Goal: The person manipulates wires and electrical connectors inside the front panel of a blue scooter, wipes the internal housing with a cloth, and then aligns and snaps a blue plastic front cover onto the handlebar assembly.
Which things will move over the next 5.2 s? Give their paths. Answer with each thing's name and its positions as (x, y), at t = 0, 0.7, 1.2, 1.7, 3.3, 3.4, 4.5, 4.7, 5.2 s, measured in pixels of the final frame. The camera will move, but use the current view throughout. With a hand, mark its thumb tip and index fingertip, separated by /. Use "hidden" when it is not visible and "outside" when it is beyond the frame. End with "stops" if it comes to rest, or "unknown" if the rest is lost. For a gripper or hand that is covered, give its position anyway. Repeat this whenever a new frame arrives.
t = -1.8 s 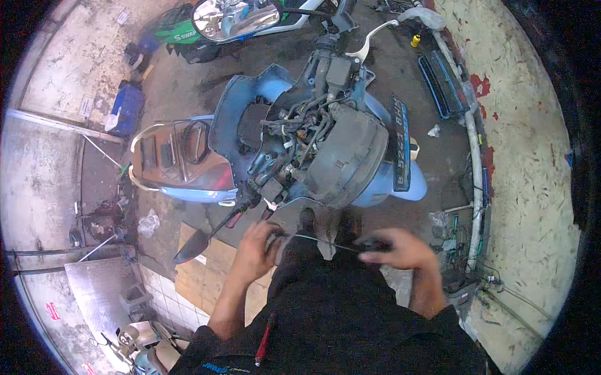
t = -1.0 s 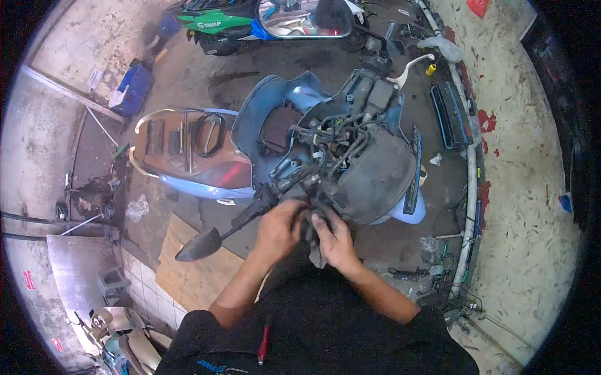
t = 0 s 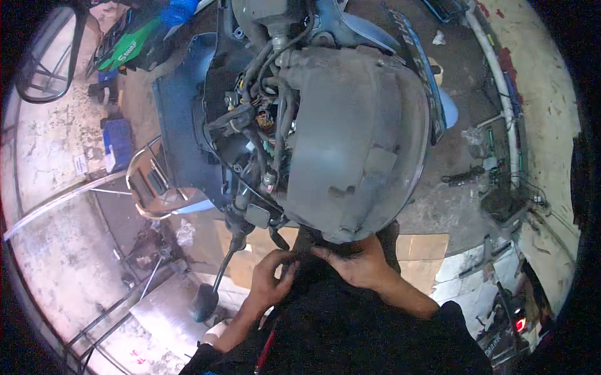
black cable with white connector: (305, 255) (289, 168) (269, 84) (260, 98) (218, 117) (222, 111) (252, 144) (248, 160) (232, 138)
left hand: (293, 266)/(294, 255) (282, 143)/(286, 119) (243, 148)/(266, 83) (284, 110)/(300, 94) (254, 123)/(268, 102) (261, 110)/(268, 92) (290, 139)/(286, 127) (287, 156)/(280, 141) (177, 196)/(168, 172)
right hand: (316, 253)/(322, 237) (298, 204)/(300, 190) (306, 187)/(314, 175) (312, 176)/(317, 159) (286, 142)/(298, 132) (289, 142)/(300, 132) (325, 221)/(331, 210) (310, 247)/(316, 233) (295, 187)/(289, 177)

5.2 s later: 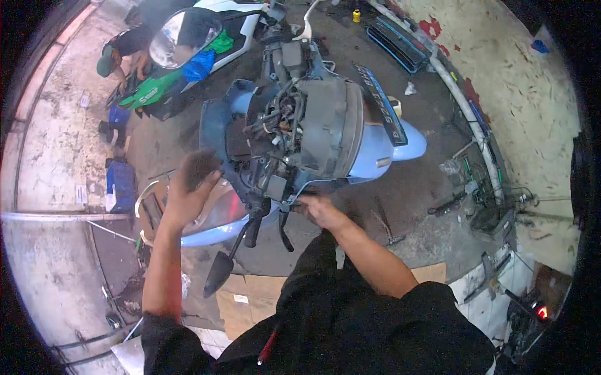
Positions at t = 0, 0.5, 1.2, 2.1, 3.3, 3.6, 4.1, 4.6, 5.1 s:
black cable with white connector: (248, 164) (270, 150) (269, 161) (264, 152) (269, 149) (287, 147) hidden hidden hidden
left hand: (215, 175)/(212, 157) (277, 296)/(273, 277) (278, 182)/(266, 170) (291, 180)/(279, 172) (293, 183)/(284, 175) (302, 178)/(292, 168) (313, 162)/(311, 155) (322, 252)/(317, 230) (307, 236)/(305, 227)
right hand: (297, 204)/(291, 199) (302, 198)/(300, 196) (298, 205)/(292, 193) (292, 214)/(290, 198) (307, 205)/(309, 196) (315, 187)/(317, 176) (328, 173)/(331, 167) (347, 160)/(348, 158) (340, 160)/(341, 159)

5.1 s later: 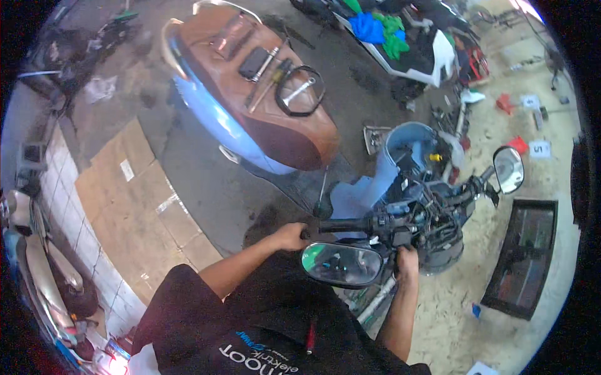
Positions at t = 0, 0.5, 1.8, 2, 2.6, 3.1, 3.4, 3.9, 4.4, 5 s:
black cable with white connector: hidden hidden hidden hidden (399, 195) (433, 218) (440, 201) (442, 210) (435, 204) hidden
left hand: (314, 245)/(310, 233) (296, 240)/(292, 232) (390, 186)/(397, 174) (408, 196)/(423, 188) (398, 201)/(406, 188) (435, 221)/(440, 215) (439, 237)/(444, 235) (434, 242)/(437, 241) (429, 242)/(431, 241) (448, 270)/(452, 272)
right hand: (398, 246)/(394, 243) (385, 250)/(383, 247) (374, 237)/(373, 236) (374, 240)/(374, 235) (377, 238)/(376, 237) (384, 240)/(383, 236) (386, 242)/(384, 238) (382, 244)/(383, 234) (383, 244)/(385, 233) (378, 245)/(378, 242)

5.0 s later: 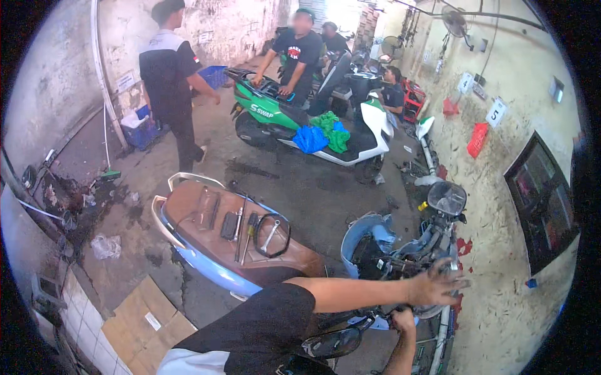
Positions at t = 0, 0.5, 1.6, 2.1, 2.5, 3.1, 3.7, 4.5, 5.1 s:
black cable with white connector: hidden hidden hidden hidden (421, 316) (406, 300) (407, 302) (412, 296) (404, 292)
left hand: (443, 301)/(449, 298) (403, 310)/(407, 301) (406, 303)/(409, 282) (413, 276)/(403, 258) (416, 310)/(426, 304) (409, 298)/(414, 292) (406, 289)/(410, 281) (415, 298)/(419, 288) (409, 300)/(412, 281)

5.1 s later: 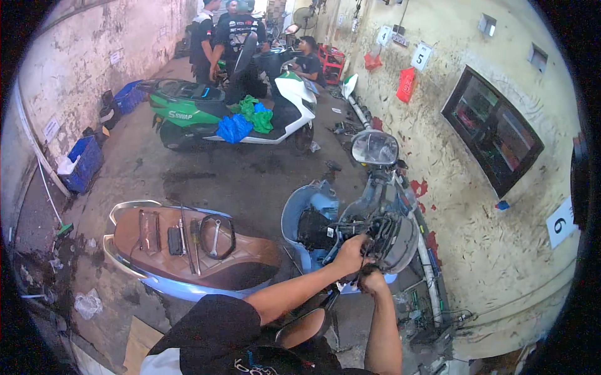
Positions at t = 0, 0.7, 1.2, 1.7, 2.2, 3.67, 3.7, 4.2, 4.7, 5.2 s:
black cable with white connector: (368, 253) (375, 249) (422, 240) (373, 251) (364, 250) (365, 247) (364, 248) (369, 253) (348, 243) (392, 254)
left hand: (374, 260)/(371, 241) (388, 254)/(383, 239) (428, 261)/(441, 233) (371, 272)/(366, 259) (362, 259)/(359, 240) (359, 257)/(358, 251) (360, 258)/(359, 252) (365, 261)/(364, 247) (363, 260)/(366, 246) (360, 260)/(358, 247)
right hand: (360, 276)/(357, 273) (355, 274)/(356, 270) (365, 272)/(362, 271) (359, 275)/(361, 279) (354, 275)/(354, 277) (378, 245)/(379, 246) (375, 245)/(375, 246) (372, 258)/(377, 253) (369, 255)/(371, 247) (370, 251)/(376, 249)

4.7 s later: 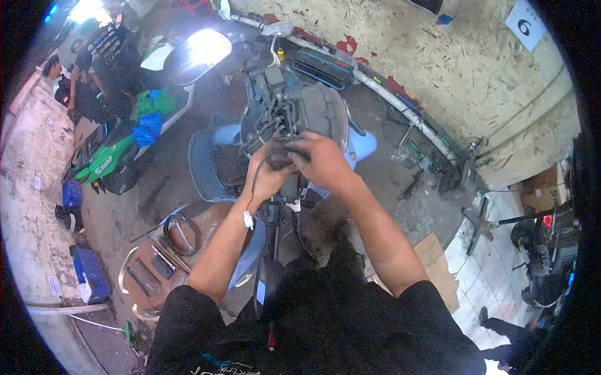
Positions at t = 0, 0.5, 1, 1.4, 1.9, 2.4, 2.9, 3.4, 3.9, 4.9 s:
black cable with white connector: (263, 161) (323, 138) (311, 151) (309, 141) (311, 146) (287, 118) (278, 103) (282, 121) (257, 141) (256, 151)
left hand: (296, 165)/(288, 148) (291, 167)/(282, 154) (292, 153)/(285, 152) (285, 154)/(278, 151) (301, 158)/(297, 147) (250, 193)/(240, 177) (304, 295)/(303, 294) (304, 197)/(301, 190) (305, 192)/(302, 180) (303, 208)/(299, 198)
right hand: (293, 157)/(291, 147) (289, 153)/(298, 144) (317, 193)/(309, 191) (298, 207)/(300, 200) (322, 189)/(325, 181) (302, 133)/(304, 123) (299, 126)/(296, 121) (294, 130)/(287, 121) (273, 134)/(263, 125) (330, 187)/(302, 193)

